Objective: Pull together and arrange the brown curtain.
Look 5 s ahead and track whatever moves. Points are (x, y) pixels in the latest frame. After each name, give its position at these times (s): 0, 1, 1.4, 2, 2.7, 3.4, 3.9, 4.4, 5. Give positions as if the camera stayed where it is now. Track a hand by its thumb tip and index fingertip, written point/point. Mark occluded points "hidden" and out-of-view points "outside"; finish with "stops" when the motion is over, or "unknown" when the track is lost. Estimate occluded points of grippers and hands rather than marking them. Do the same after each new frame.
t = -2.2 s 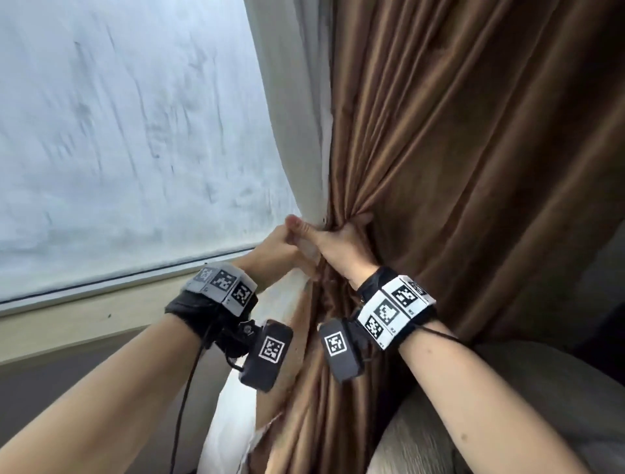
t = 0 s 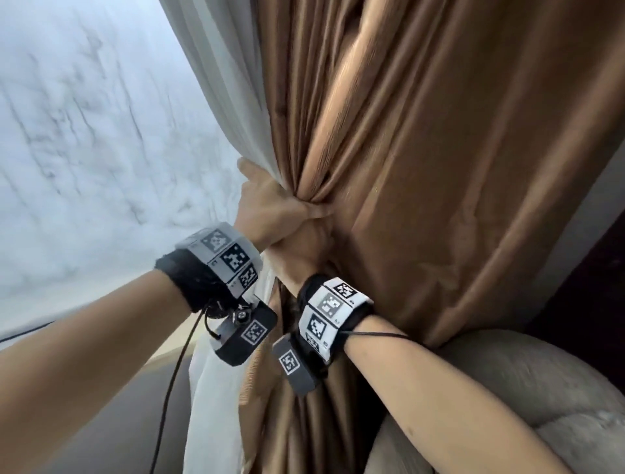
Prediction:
brown curtain: (366, 181) (342, 184) (326, 186) (331, 183) (350, 190) (354, 182) (345, 178) (312, 181) (318, 184)
white sheer curtain: (244, 117) (198, 120) (195, 124) (195, 129) (214, 119) (224, 114) (181, 118) (167, 119) (187, 124)
left hand: (333, 203)/(259, 163) (284, 215)/(255, 179) (279, 215)/(250, 181) (294, 199)/(261, 174) (294, 212)/(264, 176) (311, 210)/(263, 178) (276, 203)/(249, 174) (267, 219)/(263, 178) (270, 201)/(245, 171)
right hand: (275, 218)/(299, 202) (325, 204)/(380, 195) (338, 204)/(341, 198) (279, 241)/(265, 234) (362, 214)/(419, 215) (306, 249)/(302, 242) (316, 228)/(326, 210) (318, 208)/(309, 201) (344, 196)/(360, 211)

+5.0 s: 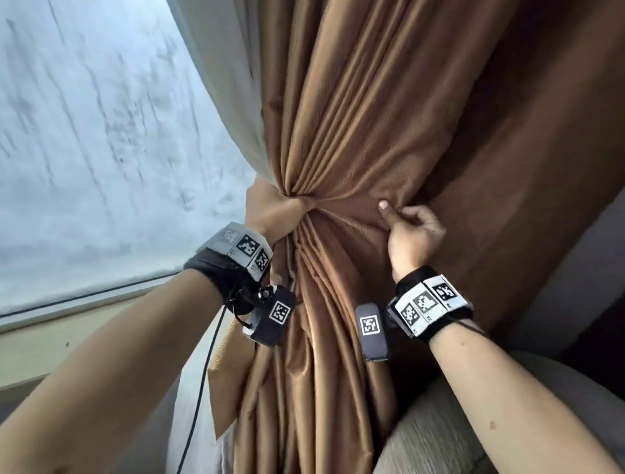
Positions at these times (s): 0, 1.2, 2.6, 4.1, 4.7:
brown curtain: (356, 186) (371, 192) (348, 187) (347, 182) (340, 180)
white sheer curtain: (244, 122) (259, 135) (223, 122) (221, 122) (218, 125)
left hand: (310, 197)/(289, 169) (332, 212)/(284, 194) (297, 220)/(287, 197) (301, 227)/(288, 188) (299, 234)/(291, 193)
right hand: (380, 200)/(394, 214) (324, 273)/(316, 226) (373, 199)/(377, 200) (381, 202)/(408, 204) (333, 204)/(342, 202)

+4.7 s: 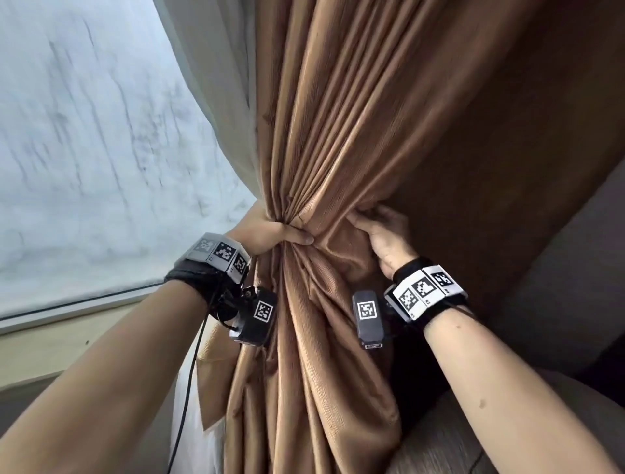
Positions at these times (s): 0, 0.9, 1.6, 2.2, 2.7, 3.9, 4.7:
brown curtain: (352, 191) (377, 193) (354, 191) (346, 186) (366, 193) (368, 190) (351, 197)
white sheer curtain: (236, 137) (275, 138) (229, 130) (240, 136) (258, 149) (267, 151) (228, 144)
left hand: (310, 242)/(304, 202) (348, 260)/(331, 214) (309, 238)/(291, 200) (312, 238)/(296, 205) (315, 239)/(296, 206) (343, 227)/(305, 208) (304, 235)/(284, 204)
right hand: (344, 213)/(352, 212) (334, 237)/(330, 246) (403, 215)/(428, 218) (367, 202)/(375, 223) (330, 243)/(345, 244) (344, 266)/(315, 239) (457, 208)/(466, 224)

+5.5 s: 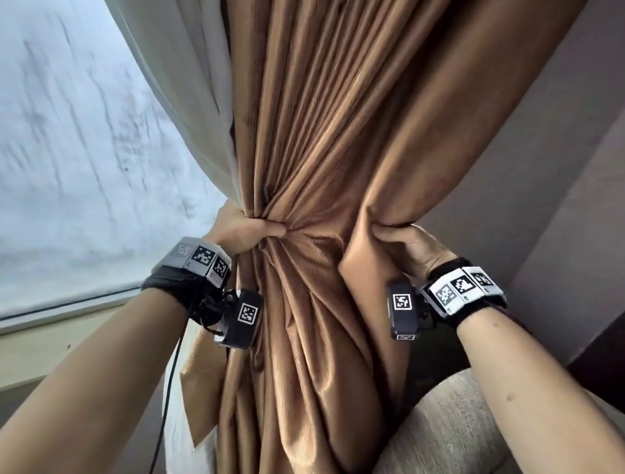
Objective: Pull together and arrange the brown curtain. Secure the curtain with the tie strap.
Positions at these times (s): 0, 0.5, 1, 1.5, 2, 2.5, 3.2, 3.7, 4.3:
brown curtain: (332, 191) (329, 195) (337, 199) (340, 201) (370, 211) (380, 204) (386, 214) (375, 218) (377, 218)
white sheer curtain: (210, 142) (222, 144) (249, 153) (268, 160) (306, 172) (317, 170) (337, 191) (330, 208) (335, 213)
brown tie strap: (200, 391) (200, 391) (200, 391) (200, 391) (200, 391) (200, 391) (200, 391) (237, 389) (233, 302)
left hand: (289, 232)/(271, 200) (296, 238)/(279, 205) (313, 246)/(296, 210) (333, 255)/(339, 236) (373, 256)/(348, 212) (370, 240)/(354, 213) (378, 251)/(356, 230) (325, 292)/(304, 277) (294, 242)/(299, 246)
right hand: (368, 231)/(357, 236) (356, 213)/(362, 212) (338, 235)/(332, 228) (289, 276)/(310, 231) (342, 272)/(344, 246) (341, 254)/(345, 242) (328, 246)/(357, 236) (325, 239)/(357, 232) (327, 240)/(350, 238)

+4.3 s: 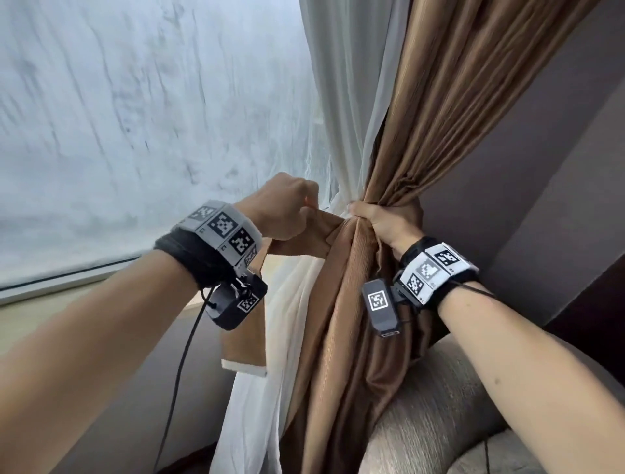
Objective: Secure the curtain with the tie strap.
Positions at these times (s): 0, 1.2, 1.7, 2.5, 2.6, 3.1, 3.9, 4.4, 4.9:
brown curtain: (391, 181) (410, 185) (425, 175) (432, 175) (431, 175) (440, 177) (436, 177) stops
white sheer curtain: (349, 176) (356, 181) (362, 174) (349, 179) (350, 179) (361, 182) (353, 180) (346, 175) (358, 173)
brown tie strap: (293, 242) (351, 225) (359, 218) (338, 212) (341, 209) (357, 204) (352, 207) (341, 193) (356, 199)
left hand: (311, 204)/(315, 208) (332, 209)/(344, 210) (330, 202)/(338, 207) (305, 181)/(302, 189) (318, 188)/(307, 189) (344, 195)/(351, 189) (324, 224)/(323, 209) (311, 187)/(317, 186) (336, 187)/(332, 185)
right hand: (342, 202)/(362, 202) (369, 238)/(371, 234) (375, 233)/(369, 222) (371, 226)/(370, 221) (370, 224)/(370, 219) (377, 224)/(378, 213) (379, 222)/(376, 216) (379, 220)/(374, 217) (376, 221)/(373, 221)

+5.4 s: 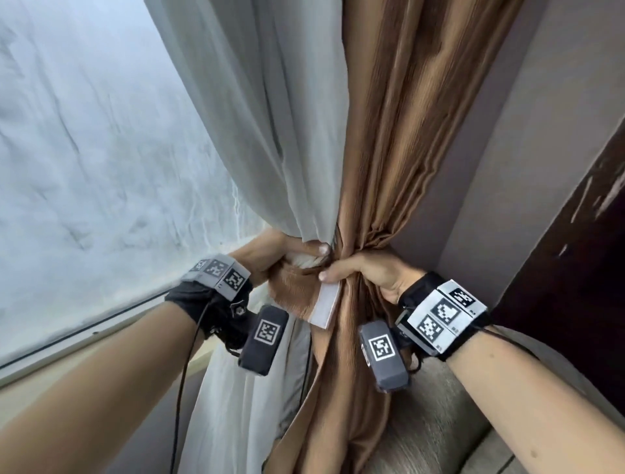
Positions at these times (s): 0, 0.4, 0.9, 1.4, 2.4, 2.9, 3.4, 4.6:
brown curtain: (371, 215) (361, 210) (363, 213) (350, 201) (356, 202) (359, 213) (358, 212) (372, 211)
white sheer curtain: (298, 210) (295, 206) (297, 209) (292, 181) (291, 174) (292, 184) (299, 213) (324, 215)
brown tie strap: (295, 290) (289, 283) (290, 284) (397, 247) (400, 293) (387, 340) (310, 275) (330, 258)
left hand: (329, 257)/(330, 240) (325, 253)/(336, 243) (321, 250)/(333, 240) (375, 222)/(278, 186) (349, 210)/(277, 190) (342, 220)/(284, 200) (319, 309)/(306, 265) (365, 275)/(306, 240)
right hand: (322, 283)/(316, 264) (303, 274)/(304, 252) (306, 272)/(307, 249) (299, 266)/(319, 207) (378, 249)/(389, 253) (319, 293)/(353, 287) (330, 274)/(338, 266) (357, 285)/(370, 274)

